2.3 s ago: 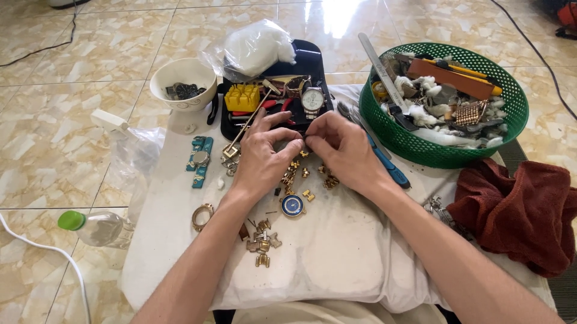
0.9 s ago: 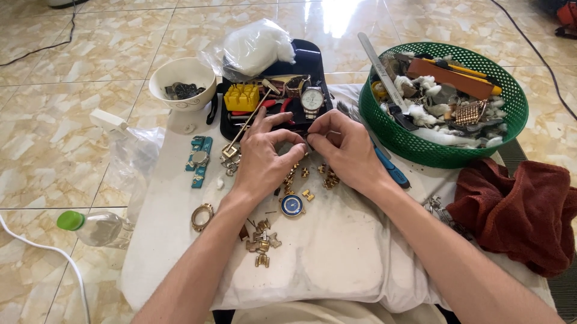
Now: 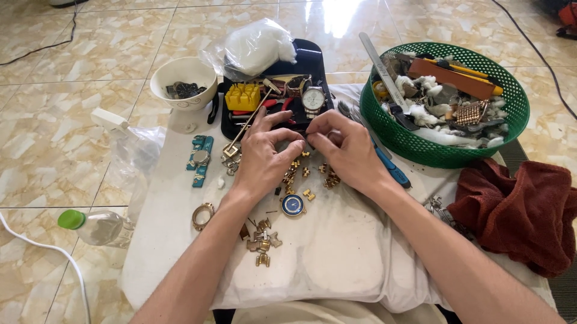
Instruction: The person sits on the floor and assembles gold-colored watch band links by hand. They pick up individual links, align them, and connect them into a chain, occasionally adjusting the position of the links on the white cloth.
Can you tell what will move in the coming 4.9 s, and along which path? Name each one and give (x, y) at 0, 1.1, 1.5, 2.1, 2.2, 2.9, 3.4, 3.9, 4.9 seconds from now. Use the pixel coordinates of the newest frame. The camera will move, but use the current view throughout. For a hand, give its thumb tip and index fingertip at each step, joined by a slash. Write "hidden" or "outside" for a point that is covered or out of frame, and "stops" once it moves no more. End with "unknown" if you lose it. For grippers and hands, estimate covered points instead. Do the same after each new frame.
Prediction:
tiny metal link pin: hidden (314, 126) (308, 133) stops
right hand: (316, 139)/(307, 131) (320, 130)/(317, 121) (314, 136)/(310, 127) (315, 142)/(308, 133) (316, 138)/(311, 130) (314, 142)/(309, 133) stops

